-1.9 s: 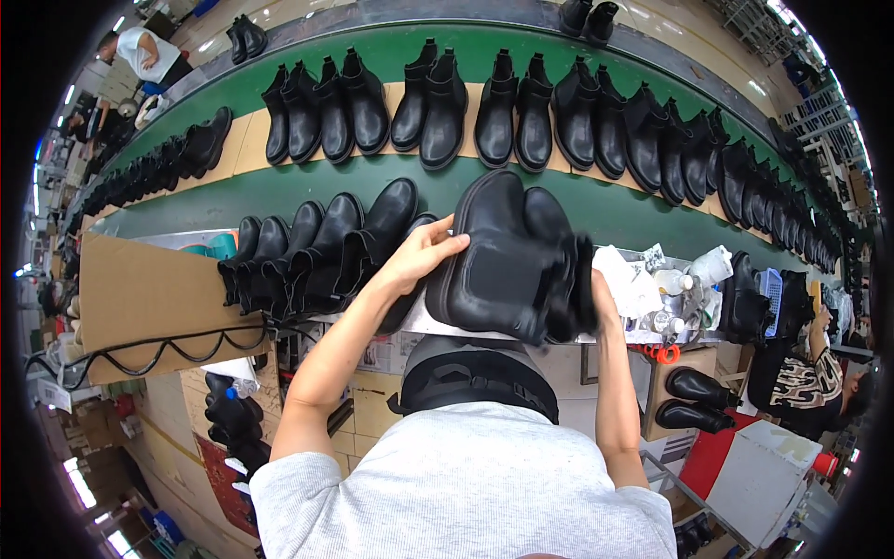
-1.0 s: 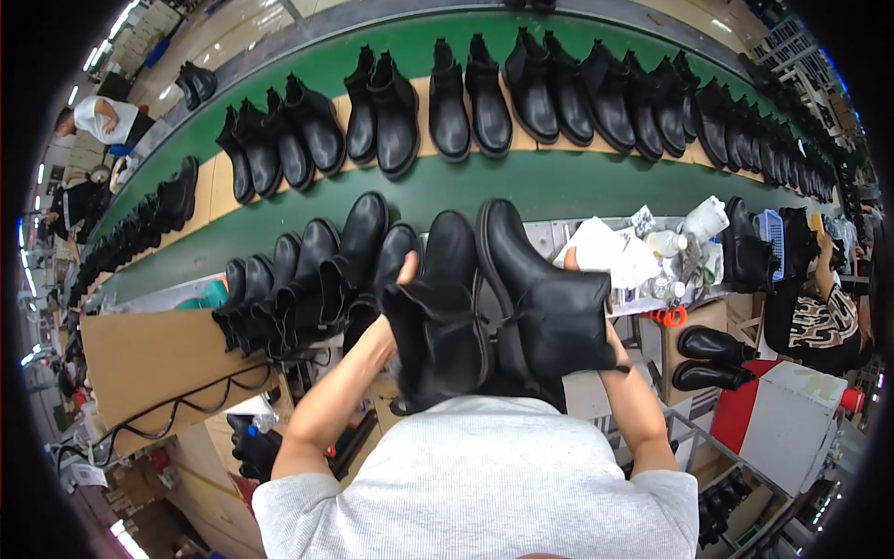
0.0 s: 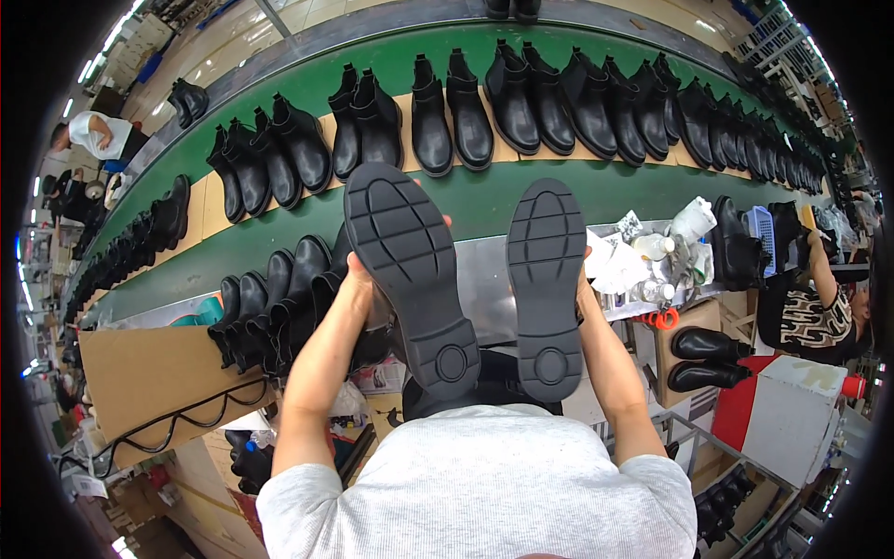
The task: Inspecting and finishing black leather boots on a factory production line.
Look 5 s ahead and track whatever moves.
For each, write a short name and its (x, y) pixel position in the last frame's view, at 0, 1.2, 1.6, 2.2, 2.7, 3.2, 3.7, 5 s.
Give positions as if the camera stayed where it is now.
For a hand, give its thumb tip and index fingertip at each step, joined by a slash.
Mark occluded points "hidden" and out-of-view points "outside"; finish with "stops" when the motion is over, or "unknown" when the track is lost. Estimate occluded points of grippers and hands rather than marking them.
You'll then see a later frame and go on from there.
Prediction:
black leather ankle boot: (412, 279) (434, 254) (156, 138) (183, 186) (185, 201) stops
black leather ankle boot: (546, 286) (480, 277) (201, 129) (206, 188) (201, 193) stops
black leather ankle boot: (251, 168) (251, 168) (251, 168) (251, 168) (241, 174) (397, 210) (459, 284) (450, 284)
black leather ankle boot: (228, 175) (228, 175) (228, 175) (228, 175) (195, 177) (457, 191) (501, 285) (505, 269)
left hand: (378, 234)/(426, 193) (441, 299)/(439, 291) (168, 161)/(168, 146) (181, 195)/(171, 197) (220, 166)/(217, 164) (421, 256)/(417, 249) (412, 266)/(431, 283) (430, 264)/(446, 266)
right hand: (586, 249)/(536, 244) (517, 277)/(509, 286) (497, 323)/(518, 290) (511, 352)/(544, 304) (496, 345)/(532, 301) (526, 234)/(525, 200) (536, 279)/(520, 286) (539, 262)/(522, 270)

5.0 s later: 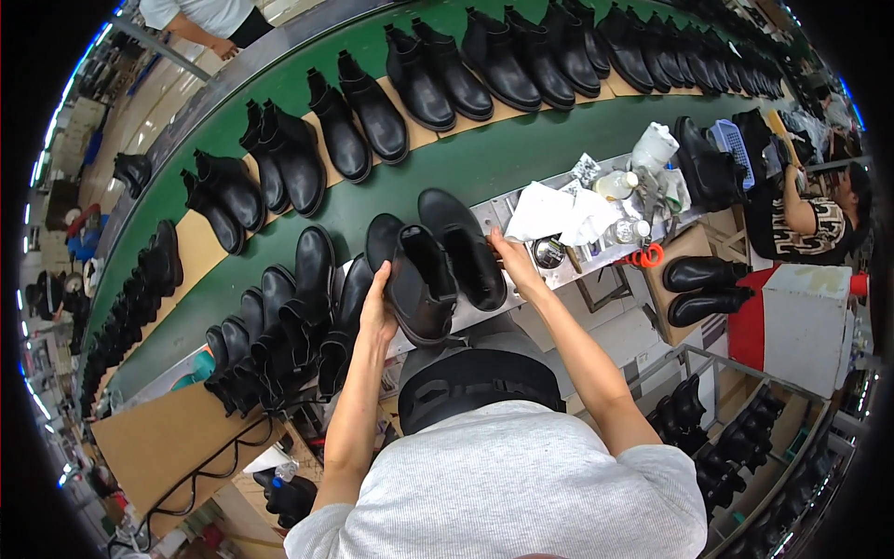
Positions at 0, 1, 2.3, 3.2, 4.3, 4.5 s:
black leather ankle boot: (411, 279) (447, 288) (379, 309) (399, 313) (407, 319) (409, 316)
small brown cleaning block: hidden hidden (538, 254) (395, 297) (386, 311) (395, 301)
left hand: (384, 266)/(402, 263) (410, 303)/(407, 260) (352, 324)/(361, 283) (372, 328)/(388, 305) (386, 330)/(396, 320) (386, 326)/(396, 312)
right hand: (495, 233)/(483, 244) (435, 267)/(424, 249) (537, 260)/(540, 250) (422, 306)/(400, 285) (412, 311)/(389, 294) (421, 311)/(402, 293)

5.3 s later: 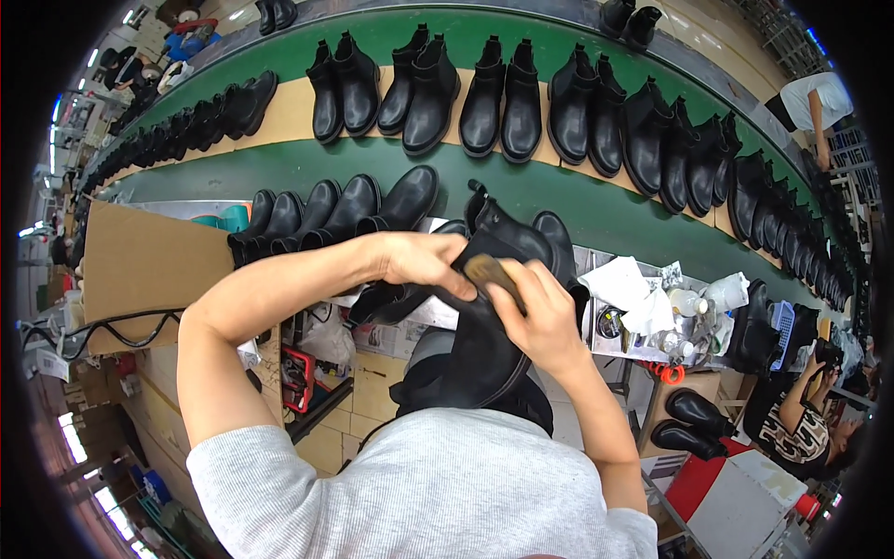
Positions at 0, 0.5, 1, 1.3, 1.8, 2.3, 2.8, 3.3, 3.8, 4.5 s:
black leather ankle boot: (486, 307) (485, 308) (483, 313) (483, 301) (480, 285) (486, 280) (491, 279) (496, 285) (496, 280) (508, 297)
small brown cleaning block: (492, 277) (507, 261) (513, 298) (507, 298) (489, 267) (500, 264) (503, 258) (517, 272) (494, 244) (497, 280)
left hand: (473, 300)/(477, 298) (473, 302)/(484, 295) (470, 307)/(482, 299) (461, 300)/(471, 290) (451, 285)/(473, 273) (456, 279)/(481, 266) (459, 278)/(485, 264) (468, 281)/(493, 267) (461, 281)/(494, 264) (466, 299)/(500, 282)
right hand: (500, 295)/(509, 273) (518, 270)/(525, 243) (526, 291)/(536, 271) (519, 291)/(532, 273) (507, 270)/(519, 252) (519, 269)/(529, 249) (522, 262)/(532, 241) (529, 275)/(539, 254) (512, 258)/(521, 235) (516, 290)/(519, 267)

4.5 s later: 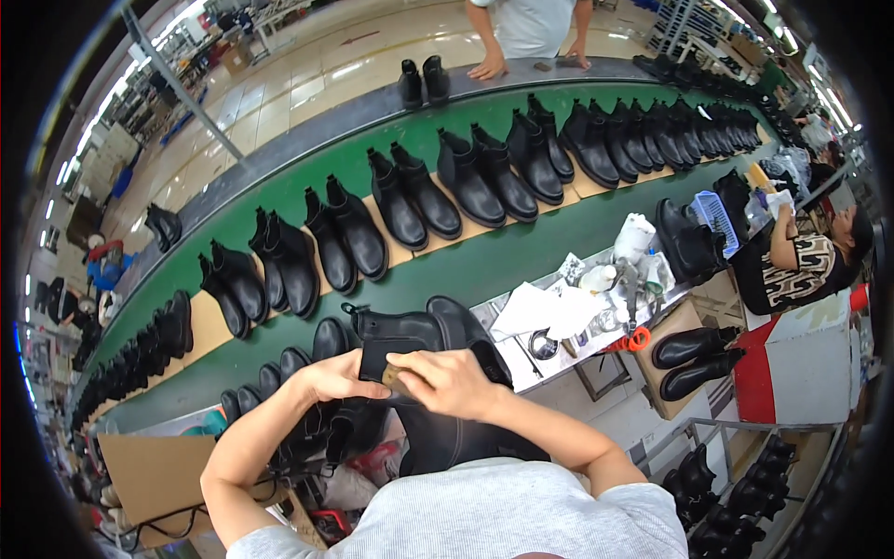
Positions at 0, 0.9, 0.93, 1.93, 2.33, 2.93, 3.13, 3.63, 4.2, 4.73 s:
black leather ankle boot: (416, 384) (411, 381) (413, 380) (413, 372) (432, 374) (428, 392) (417, 419) (401, 389) stops
small brown cleaning block: (397, 377) (429, 351) (416, 351) (498, 318) stops
blue pen-shaped tool with metal tip: hidden hidden hidden (657, 273) (686, 273) (397, 359) (380, 381) (469, 343) (446, 385) (450, 383)
left hand: (384, 403)/(405, 377) (391, 394)/(408, 370) (391, 394)/(408, 369) (392, 361)/(387, 345) (415, 357)/(421, 338) (420, 348)/(432, 321) (402, 369)/(417, 337) (390, 385)/(383, 368) (379, 398)/(398, 371) (383, 398)/(400, 372)
right hand: (407, 377)/(398, 360) (421, 365)/(413, 342) (414, 369)/(406, 346) (654, 291)/(653, 284) (673, 301)/(682, 295) (430, 383)/(433, 377) (417, 388)/(412, 412) (478, 358)/(466, 316) (451, 402)/(432, 363) (454, 400)/(434, 365)

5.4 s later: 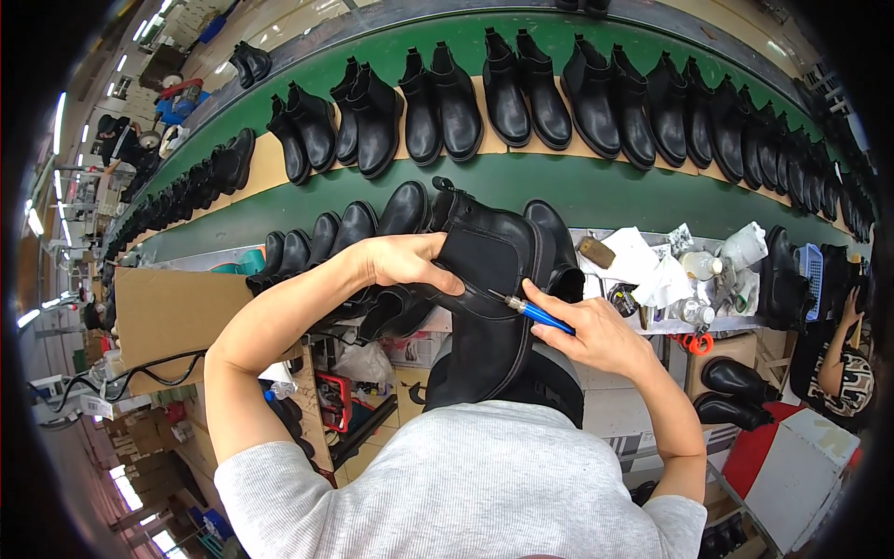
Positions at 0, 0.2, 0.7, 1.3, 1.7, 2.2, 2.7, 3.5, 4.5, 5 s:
black leather ankle boot: (489, 291) (488, 292) (490, 292) (493, 293) (496, 292) (499, 293) (499, 214) (490, 246) (490, 246) (511, 253)
black leather ankle boot: (555, 250) (555, 250) (555, 250) (555, 250) (555, 250) (555, 250) (555, 250) (555, 250) (548, 267) (559, 275)
blue pen-shaped tool with metal tip: (539, 314) (542, 309) (543, 311) (543, 315) (547, 314) (557, 311) (676, 276) (629, 291) hidden hidden
right hand: (538, 332)/(530, 284) (540, 331)/(530, 285) (540, 333)/(531, 286) (545, 334)/(535, 288) (548, 334)/(539, 287) (562, 329)/(553, 280) (662, 311)/(647, 290) (632, 326)/(647, 314) (569, 266)/(570, 263) (562, 255)/(543, 269)

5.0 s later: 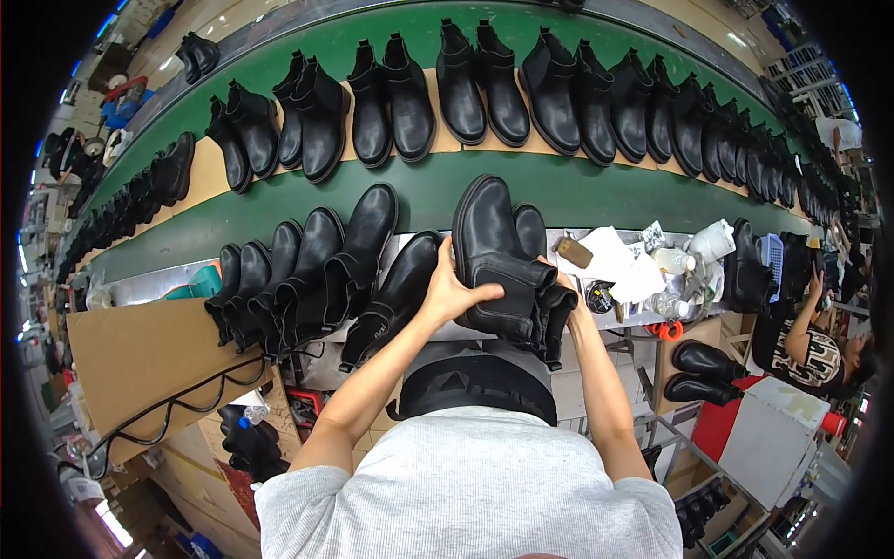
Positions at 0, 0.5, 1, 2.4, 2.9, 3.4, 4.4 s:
black leather ankle boot: (496, 261) (516, 255) (497, 186) (470, 299) (471, 259) (482, 251) (125, 111)
black leather ankle boot: (542, 279) (568, 268) (552, 193) (573, 303) (585, 269) (522, 254) (159, 110)
left hand: (496, 291)/(447, 238) (506, 275)/(464, 206) (454, 198)/(495, 209) (500, 273)/(501, 246) (411, 213)/(484, 187) (499, 231)/(477, 228) (141, 141)/(140, 142)
right hand: (544, 259)/(522, 271) (570, 237)/(547, 242) (572, 194)/(545, 202) (554, 279)/(538, 267) (623, 242)/(582, 224) (551, 243)/(547, 244) (494, 285)/(507, 251)

